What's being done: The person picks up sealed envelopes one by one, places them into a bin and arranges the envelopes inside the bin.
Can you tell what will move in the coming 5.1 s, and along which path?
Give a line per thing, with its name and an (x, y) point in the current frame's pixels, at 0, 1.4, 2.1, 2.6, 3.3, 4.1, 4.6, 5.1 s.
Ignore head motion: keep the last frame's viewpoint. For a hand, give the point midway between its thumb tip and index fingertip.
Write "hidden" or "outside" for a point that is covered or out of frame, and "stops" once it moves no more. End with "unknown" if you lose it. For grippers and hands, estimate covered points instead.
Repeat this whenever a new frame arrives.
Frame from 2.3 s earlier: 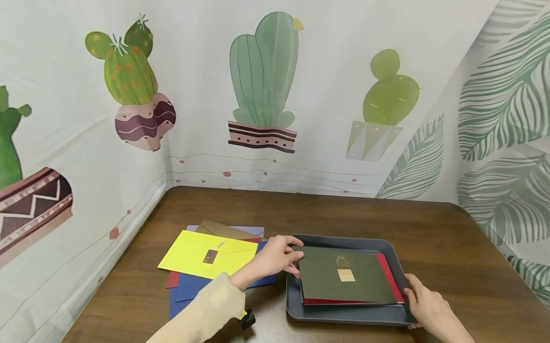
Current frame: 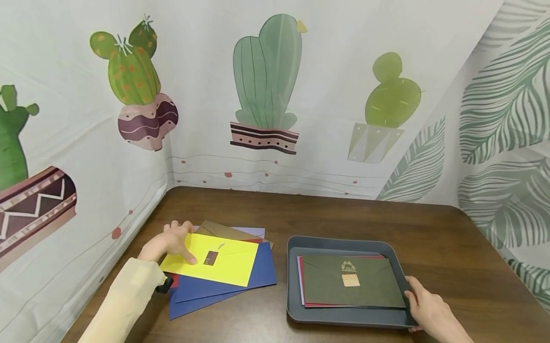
yellow envelope: (210, 259) (215, 261) (216, 255) (220, 252) (228, 249) (236, 249) (251, 255) (265, 258)
left hand: (190, 246) (186, 239) (186, 235) (188, 235) (192, 235) (198, 237) (211, 235) (224, 237)

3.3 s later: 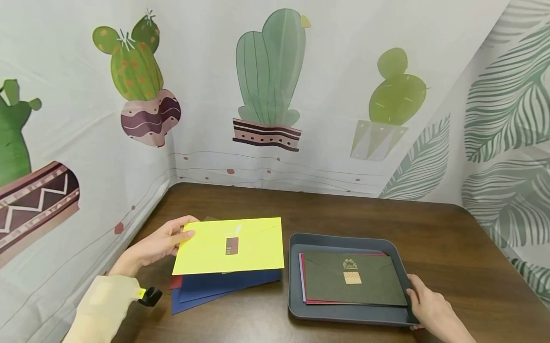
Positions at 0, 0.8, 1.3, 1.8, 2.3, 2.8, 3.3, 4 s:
yellow envelope: (230, 246) (239, 246) (253, 252) (267, 255) (279, 259) (290, 259) (299, 264) (310, 268)
left hand: (194, 232) (201, 233) (213, 232) (226, 234) (238, 236) (248, 237) (260, 240) (271, 243)

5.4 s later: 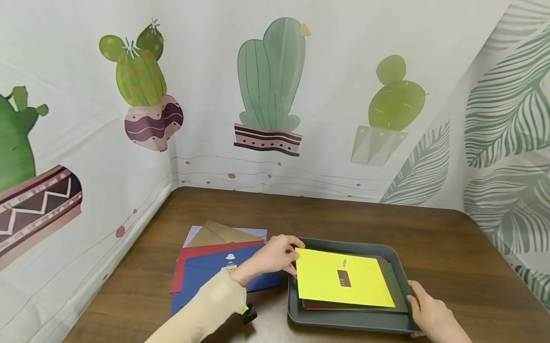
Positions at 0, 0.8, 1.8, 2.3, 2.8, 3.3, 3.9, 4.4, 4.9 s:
blue envelope with white emblem: (218, 267) (218, 267) (218, 267) (228, 272) (224, 273) (219, 267) (220, 259) (231, 261) (244, 262)
left hand: (297, 251) (280, 244) (198, 270) (189, 271) (187, 272) (185, 252) (189, 245) (199, 244) (211, 244)

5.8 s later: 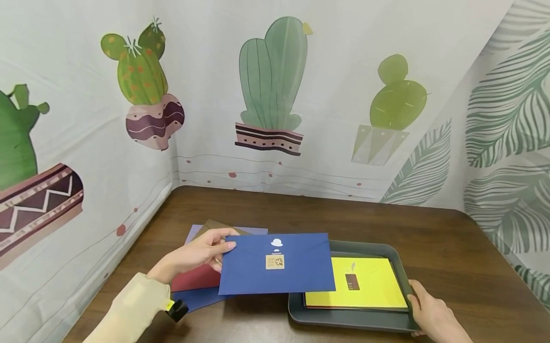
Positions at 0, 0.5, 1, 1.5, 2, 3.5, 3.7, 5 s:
blue envelope with white emblem: (276, 264) (290, 265) (301, 267) (314, 270) (325, 273) (354, 284) stops
red envelope with gold sticker: (200, 277) (200, 277) (200, 277) (200, 277) (200, 277) (200, 277) (200, 277) (220, 265)
left hand: (235, 245) (248, 245) (258, 243) (272, 246) (283, 248) (283, 247) (263, 243) (189, 259)

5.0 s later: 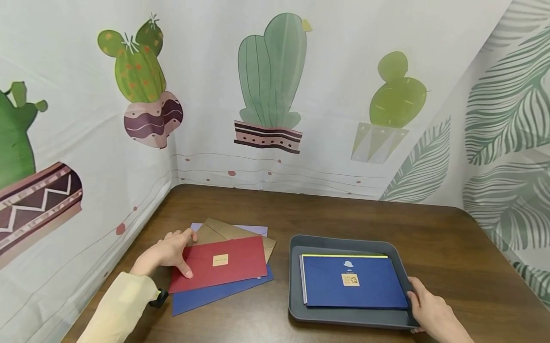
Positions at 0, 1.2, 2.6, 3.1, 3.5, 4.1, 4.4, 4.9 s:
red envelope with gold sticker: (220, 264) (217, 252) (239, 247) (250, 251) (254, 253) (260, 249) (268, 248) (280, 249)
left hand: (189, 258) (184, 239) (202, 233) (212, 235) (215, 236) (220, 234) (227, 233) (239, 235)

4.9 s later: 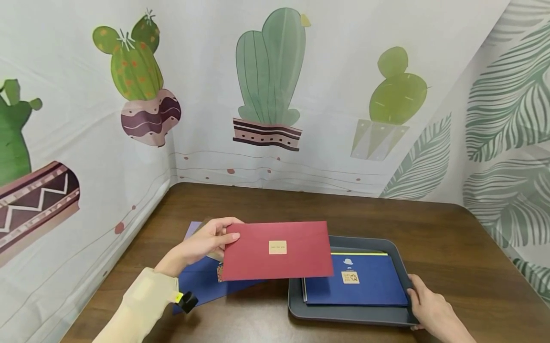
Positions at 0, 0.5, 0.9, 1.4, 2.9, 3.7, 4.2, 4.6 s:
red envelope with gold sticker: (277, 251) (291, 255) (299, 257) (305, 260) (326, 269) (339, 272) (344, 269) (354, 273)
left hand: (238, 234) (252, 237) (259, 238) (266, 240) (285, 243) (298, 248) (302, 248) (303, 248)

